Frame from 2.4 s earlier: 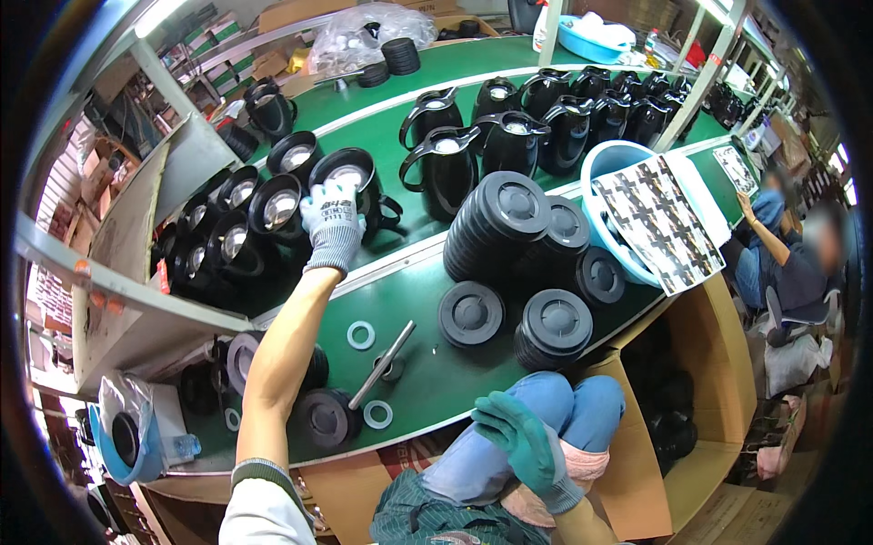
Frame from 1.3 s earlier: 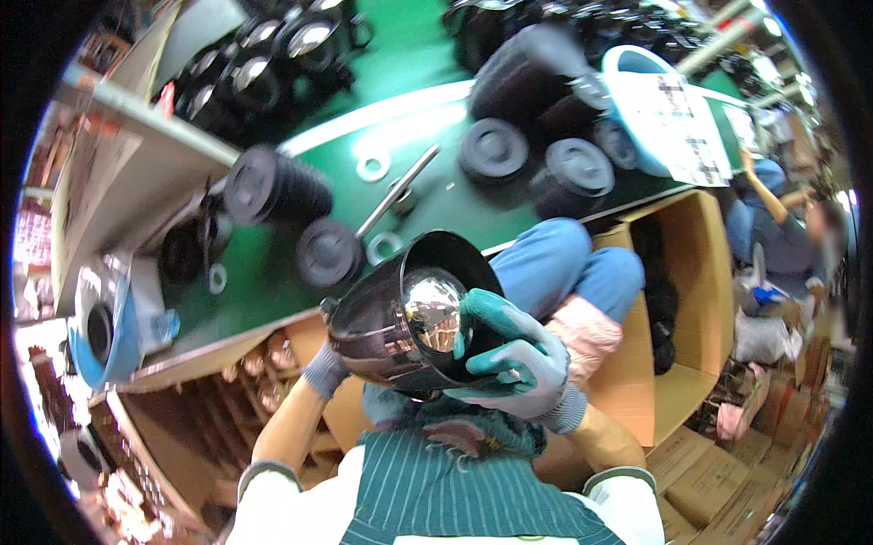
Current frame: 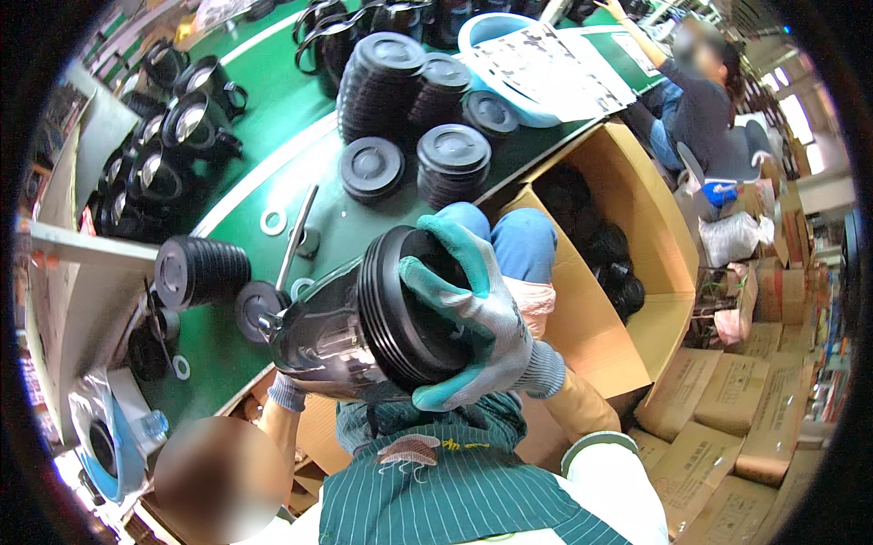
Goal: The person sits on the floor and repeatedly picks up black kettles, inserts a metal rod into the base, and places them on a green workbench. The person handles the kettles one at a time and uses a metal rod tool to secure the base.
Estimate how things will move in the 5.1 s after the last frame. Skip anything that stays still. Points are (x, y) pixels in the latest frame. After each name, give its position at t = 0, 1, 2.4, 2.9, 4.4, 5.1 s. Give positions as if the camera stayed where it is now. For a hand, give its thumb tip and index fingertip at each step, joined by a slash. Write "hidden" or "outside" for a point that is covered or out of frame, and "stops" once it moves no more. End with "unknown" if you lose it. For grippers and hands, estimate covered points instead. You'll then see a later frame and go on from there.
black kettle: (348, 327) (397, 294) (392, 288) (395, 293) (465, 345) (450, 366)
round black base cap: (420, 307) (491, 265) (496, 274) (494, 291) (479, 310) (464, 343)
metal T-handle socket wrench: (300, 238) (300, 238) (300, 238) (300, 238) (291, 230) (491, 280)
left hand: (314, 324)/(344, 303) (345, 310)/(360, 277) (334, 268)/(334, 238) (339, 281)/(347, 255) (299, 240)/(277, 217) (496, 327)/(474, 277)
right hand: (417, 404)/(399, 271) (479, 329)/(488, 213) (512, 327)/(494, 240) (505, 346)/(499, 250) (495, 357)/(489, 257) (495, 239)/(474, 219)

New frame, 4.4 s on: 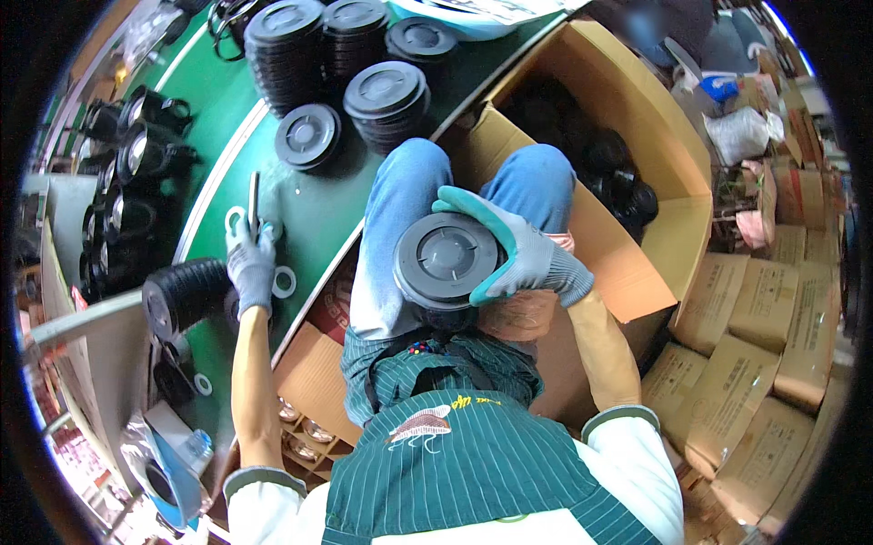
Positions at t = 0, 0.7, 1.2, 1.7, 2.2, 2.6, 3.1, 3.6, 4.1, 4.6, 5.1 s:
black kettle: (447, 297) (437, 323) (437, 323) (437, 323) (443, 312) (459, 253) (239, 144) (228, 47) stops
black kettle: (153, 112) (153, 112) (153, 112) (153, 112) (153, 112) (153, 112) (153, 112) (153, 112) (126, 60) (188, 226) (308, 374)
round black base cap: (447, 259) (439, 298) (439, 298) (439, 298) (452, 291) (519, 212) (299, 117) hidden hidden hidden hidden
metal T-handle socket wrench: (255, 221) (450, 224) (444, 277) (456, 270) (295, 192) (270, 207) stops
left hand: (266, 228)/(240, 213) (464, 278)/(423, 226) (408, 239)/(408, 225) (504, 193)/(505, 192) (279, 218)/(300, 225) (280, 230)/(258, 228) (209, 199)/(167, 171) (203, 42)/(186, 41) (125, 74)/(117, 67) (183, 306)/(164, 274) (321, 390)/(308, 363)
right hand: (475, 310)/(447, 196) (442, 176)/(412, 160) (531, 233)/(494, 245) (437, 398)/(445, 381) (457, 362)/(473, 263) (490, 297)/(506, 198) (311, 87)/(276, 123) (333, 158)/(311, 187) (299, 182)/(284, 177) (246, 260)/(190, 229) (330, 420)/(295, 400)

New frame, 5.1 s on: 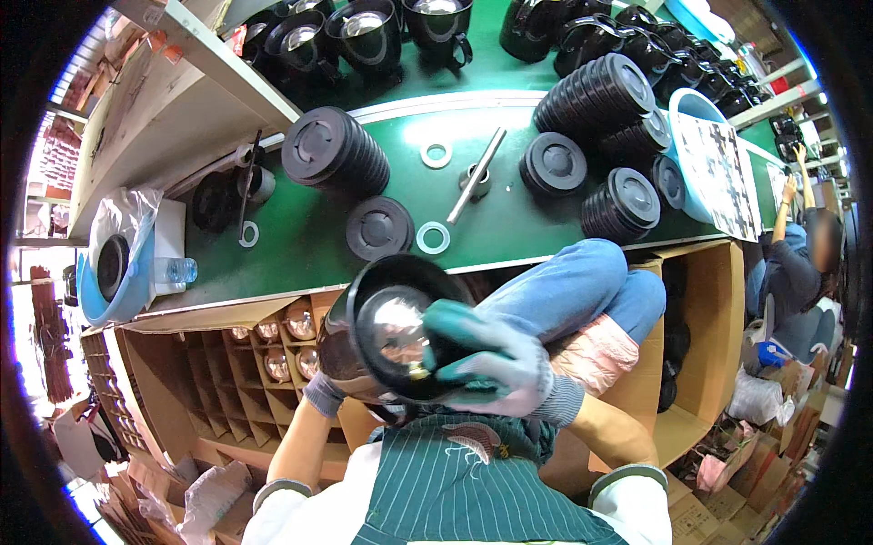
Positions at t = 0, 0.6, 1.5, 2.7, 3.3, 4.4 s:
black kettle: (393, 334) (340, 336) (517, 287) (546, 304) (584, 273) (537, 285)
round black base cap: (379, 229) (379, 228) (637, 329) (610, 328) (678, 296) (601, 315)
left hand: (380, 352)/(383, 319) (351, 357)/(358, 333) (486, 293)/(507, 279) (514, 264)/(545, 255) (548, 232)/(565, 202) (553, 252)/(576, 227)
right hand: (445, 405)/(442, 370) (372, 268)/(373, 199) (601, 405)/(653, 302) (617, 307)/(608, 280) (684, 315)/(683, 253) (594, 328)/(602, 301)

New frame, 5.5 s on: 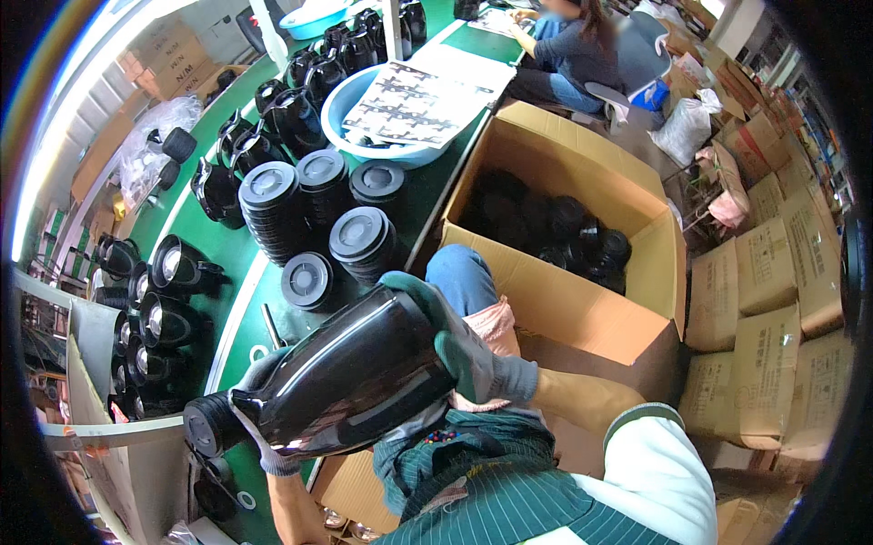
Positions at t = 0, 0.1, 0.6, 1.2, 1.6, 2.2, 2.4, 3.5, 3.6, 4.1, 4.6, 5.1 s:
black kettle: (352, 375) (354, 382) (434, 350) (403, 344) (415, 342) (375, 402) (307, 402) (215, 225) (217, 223) (234, 203) (233, 191) (233, 191)
black kettle: (183, 267) (183, 267) (183, 267) (183, 267) (183, 267) (183, 267) (183, 267) (183, 267) (183, 267) (191, 277) (187, 254) (343, 430)
round black base cap: (430, 331) (432, 333) (454, 332) (482, 329) (503, 327) (462, 337) (445, 341) hidden hidden hidden hidden hidden
left hand: (262, 381)/(281, 352) (239, 392)/(280, 356) (394, 426)/(357, 326) (428, 400)/(364, 387) (343, 384)/(316, 357) (284, 396)/(303, 353) (282, 418)/(259, 374) (226, 205)/(211, 171) (230, 197)/(211, 168) (195, 235)/(178, 220) (188, 291)/(183, 274) (327, 482)/(306, 460)
right hand: (431, 345)/(401, 282) (435, 340)/(415, 296) (481, 299)/(458, 278) (472, 312)/(468, 274) (491, 316)/(461, 281) (452, 363)/(439, 333) (409, 359)/(391, 309) (248, 249)/(243, 263) (249, 243)/(240, 258) (244, 214)/(245, 229) (203, 288)/(176, 252) (367, 462)/(342, 436)

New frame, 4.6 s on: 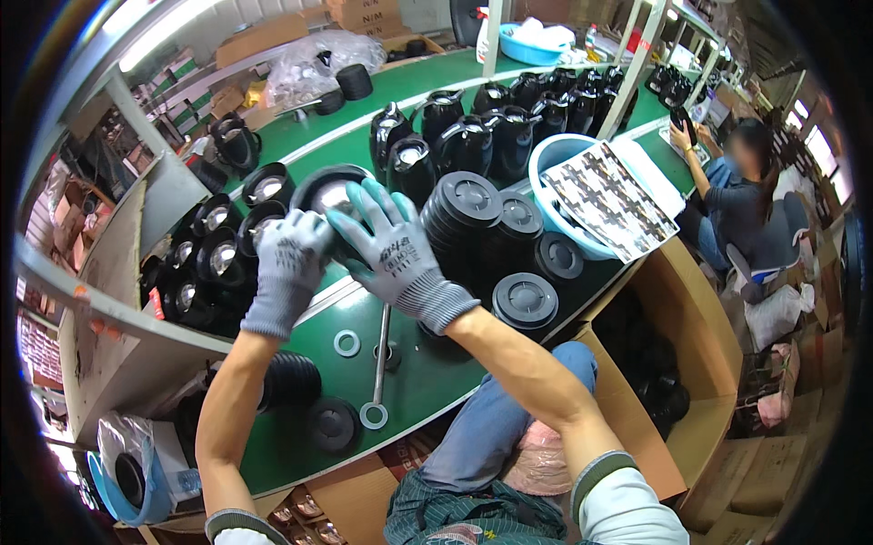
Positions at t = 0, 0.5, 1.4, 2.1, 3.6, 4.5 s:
black kettle: (334, 207) (409, 461) (351, 494) (415, 446) (454, 428) (455, 413)
round black base cap: (333, 424) (333, 424) (376, 438) (520, 467) (564, 442) (553, 401)
left hand: (325, 252)/(330, 233) (356, 497)/(348, 470) (313, 500)/(328, 478) (387, 424)/(422, 421) (392, 419)/(398, 390) (424, 432)/(410, 385)
right hand: (349, 263)/(343, 210) (462, 525)/(461, 500) (373, 488)/(362, 406) (518, 528)/(518, 444) (558, 482)/(576, 401) (555, 404)/(546, 375)

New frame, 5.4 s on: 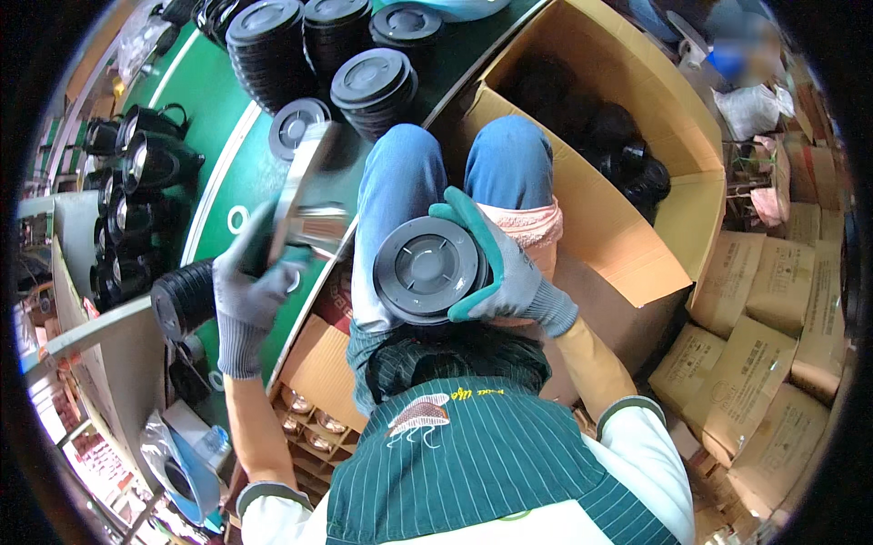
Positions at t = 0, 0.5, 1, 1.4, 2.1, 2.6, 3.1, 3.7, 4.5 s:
black kettle: (431, 293) (428, 310) (428, 310) (428, 310) (428, 310) (428, 310) (430, 309) (296, 220) (203, 54)
round black base cap: (431, 268) (415, 289) (415, 289) (415, 289) (415, 289) (415, 289) (417, 285) (301, 144) hidden
metal T-handle socket wrench: (303, 211) (435, 258) (413, 259) (412, 281) (437, 269) (454, 257) (260, 216) (254, 208) (254, 208)
left hand: (303, 257)/(283, 207) (456, 316)/(416, 231) (577, 310)/(523, 205) (342, 261)/(322, 199) (464, 181)/(484, 169) (450, 180)/(443, 187) (272, 232)/(274, 241) (276, 328)/(204, 295) (175, 57)/(160, 59)
right hand: (452, 319)/(453, 194) (433, 151)/(387, 156) (377, 181)/(339, 193) (482, 209)/(437, 204) (454, 406)/(465, 390) (402, 411)/(390, 367) (445, 350)/(425, 276) (337, 127)/(300, 143) (344, 213)/(328, 223)

